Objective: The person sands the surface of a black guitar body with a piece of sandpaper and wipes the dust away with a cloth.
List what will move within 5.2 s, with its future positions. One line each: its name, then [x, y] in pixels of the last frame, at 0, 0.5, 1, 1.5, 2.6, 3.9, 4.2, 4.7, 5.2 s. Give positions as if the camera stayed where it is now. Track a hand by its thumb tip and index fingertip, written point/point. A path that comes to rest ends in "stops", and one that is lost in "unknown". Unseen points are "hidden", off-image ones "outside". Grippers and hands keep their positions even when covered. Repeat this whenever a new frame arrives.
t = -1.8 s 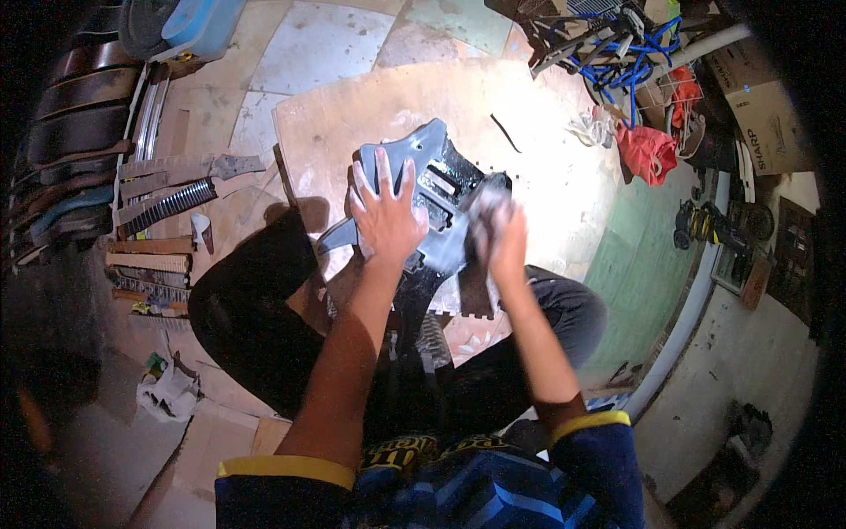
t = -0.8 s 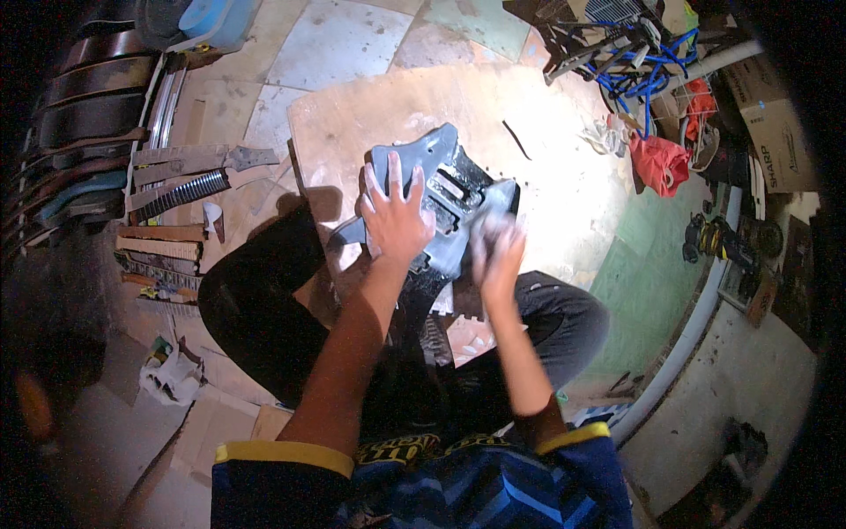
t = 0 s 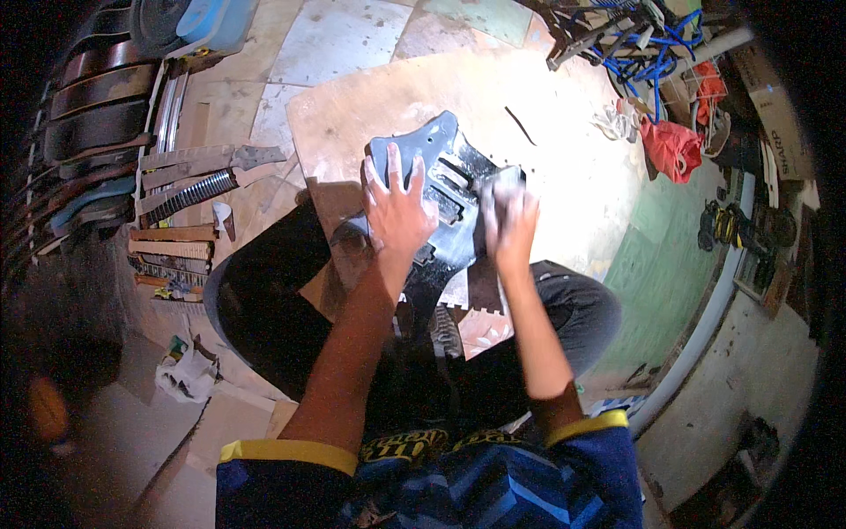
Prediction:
sanding block: [504, 190] [492, 235] [508, 213] [527, 158] [511, 191] [520, 164] [506, 215] [516, 166] [516, 185]
right hand: [487, 202]/[497, 189] [488, 246]/[498, 236] [499, 211]/[516, 201] [513, 163]/[530, 152] [498, 194]/[515, 187] [510, 169]/[526, 161] [500, 212]/[511, 203] [503, 171]/[524, 158] [518, 183]/[528, 182]

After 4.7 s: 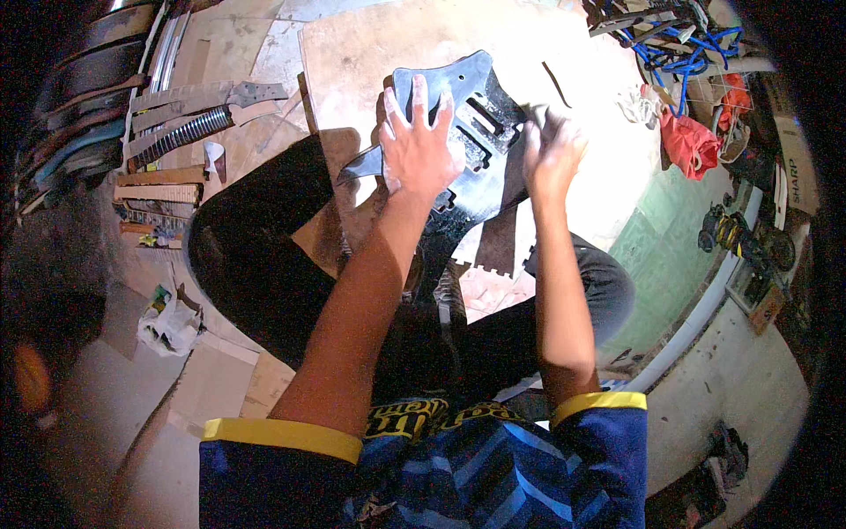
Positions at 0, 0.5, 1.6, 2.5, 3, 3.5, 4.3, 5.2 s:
sanding block: [543, 124] [541, 144] [537, 152] [530, 166] [545, 130] [533, 158] [546, 122] [550, 123]
right hand: [529, 127]/[553, 118] [544, 142]/[553, 143] [528, 154]/[548, 146] [516, 169]/[539, 163] [533, 133]/[552, 129] [519, 154]/[539, 149] [531, 125]/[551, 118] [538, 132]/[555, 120]

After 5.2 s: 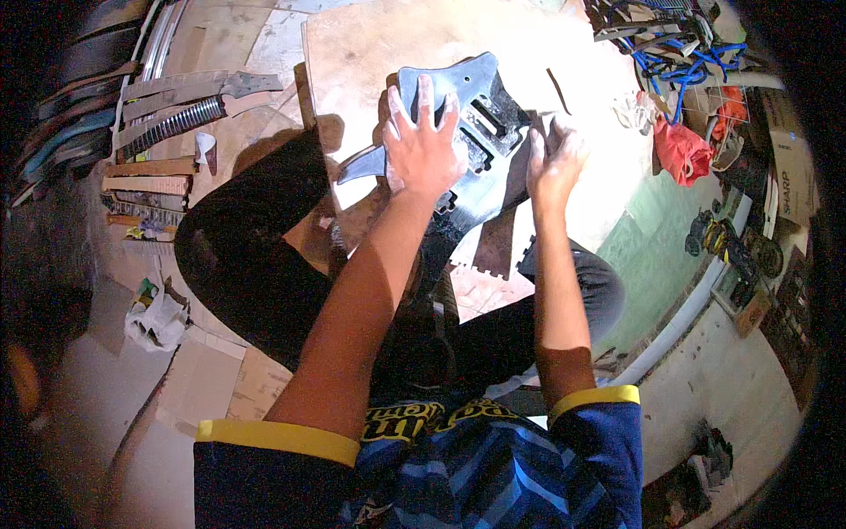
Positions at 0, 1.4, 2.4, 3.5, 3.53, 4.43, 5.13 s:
black guitar body: [457, 153] [457, 153] [459, 151] [454, 153] [454, 153] [454, 153] [444, 135]
sanding block: [550, 128] [496, 203] [626, 167] [624, 214] [626, 216] [638, 222] [570, 232]
left hand: [450, 150]/[452, 94] [447, 148]/[446, 92] [454, 131]/[438, 84] [500, 145]/[514, 110] [491, 166]/[508, 129] [452, 231]/[470, 185] [413, 160]/[418, 112]
right hand: [537, 136]/[555, 125] [518, 183]/[515, 181] [624, 160]/[633, 156] [615, 204]/[621, 187] [615, 207]/[624, 191] [649, 219]/[639, 182] [571, 240]/[577, 215]

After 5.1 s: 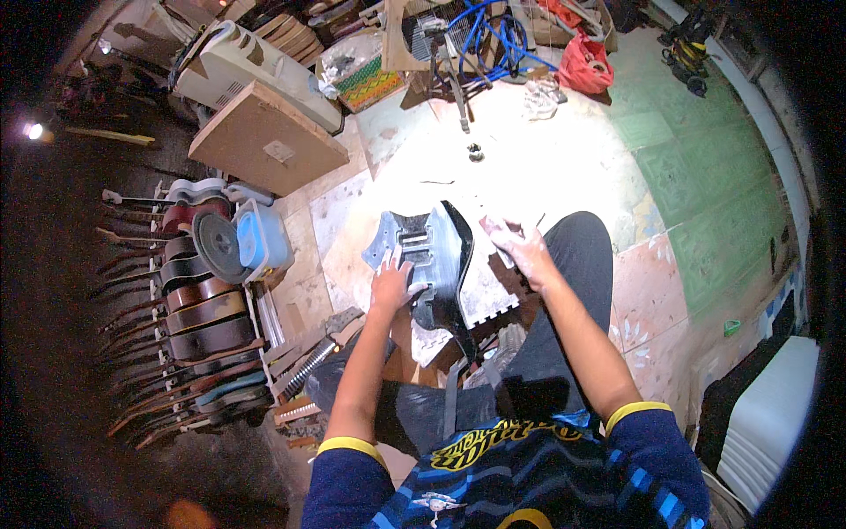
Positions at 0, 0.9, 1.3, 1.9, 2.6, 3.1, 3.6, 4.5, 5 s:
black guitar body: [426, 264] [427, 264] [439, 283] stops
sanding block: [500, 231] [521, 226] [510, 274] [492, 309] [491, 318] [489, 322] [494, 315] [473, 306] [512, 261]
small pale piece of sandpaper: hidden hidden [506, 270] [480, 303] [470, 298] [473, 323] [473, 303] [436, 304] [476, 286]
left hand: [425, 291]/[408, 266] [427, 290]/[407, 288] [472, 318]/[458, 310] [474, 310]/[466, 301] [464, 307]/[465, 300] [463, 312]/[463, 302] [454, 303]/[453, 302] [425, 300]/[426, 297] [466, 290]/[460, 283]
right hand: [492, 235]/[500, 218] [514, 232]/[524, 216] [511, 256]/[495, 252] [489, 278]/[475, 287] [480, 295]/[475, 297] [483, 322]/[482, 312] [497, 274]/[479, 298] [467, 302]/[468, 299] [512, 256]/[510, 252]

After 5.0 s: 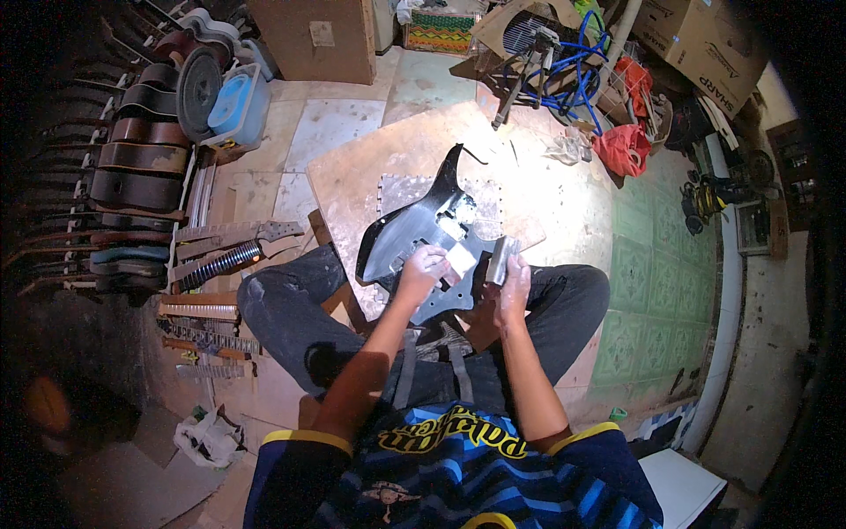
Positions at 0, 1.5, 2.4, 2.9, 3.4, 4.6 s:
sanding block: [501, 261] [479, 274] [470, 276] [469, 272] [470, 277] [509, 260]
small pale piece of sandpaper: [453, 264] [453, 280] [448, 277] [445, 277] [446, 280] [477, 231]
left hand: [443, 263]/[438, 254] [440, 282]/[440, 276] [439, 279]/[440, 270] [435, 283]/[436, 273] [438, 280]/[434, 270] [468, 234]/[466, 225]
right hand: [506, 257]/[501, 251] [473, 293]/[471, 265] [470, 291]/[468, 265] [468, 284]/[463, 262] [472, 286]/[472, 266] [523, 255]/[515, 242]

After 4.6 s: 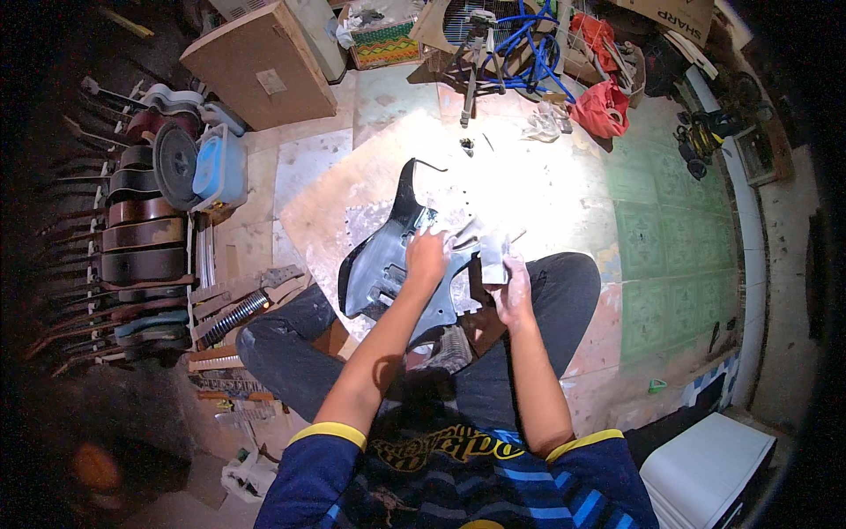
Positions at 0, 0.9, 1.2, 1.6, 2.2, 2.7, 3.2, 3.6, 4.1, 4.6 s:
black guitar body: [403, 267] [403, 267] [403, 267] [403, 267] [403, 267] [413, 270] [420, 269] stops
sanding block: [493, 262] [462, 282] [461, 283] [464, 286] [445, 309] [411, 243] [410, 244] [398, 266] [405, 260] [408, 239]
small pale piece of sandpaper: [457, 238] [453, 265] [454, 267] [457, 274] [444, 307] hidden hidden hidden hidden hidden
left hand: [449, 244]/[445, 235] [448, 270]/[431, 251] [447, 276]/[434, 260] [449, 288]/[435, 270] [429, 316]/[426, 273] [378, 253]/[367, 251] [377, 261]/[372, 263] [375, 263]/[371, 266] stops
right hand: [505, 254]/[497, 241] [472, 260]/[458, 255] [473, 263]/[453, 262] [470, 265]/[451, 268] [453, 286]/[427, 286] [409, 250]/[408, 223] [408, 257]/[399, 234] [401, 273]/[391, 252] [405, 264]/[398, 242] [407, 260]/[399, 236]

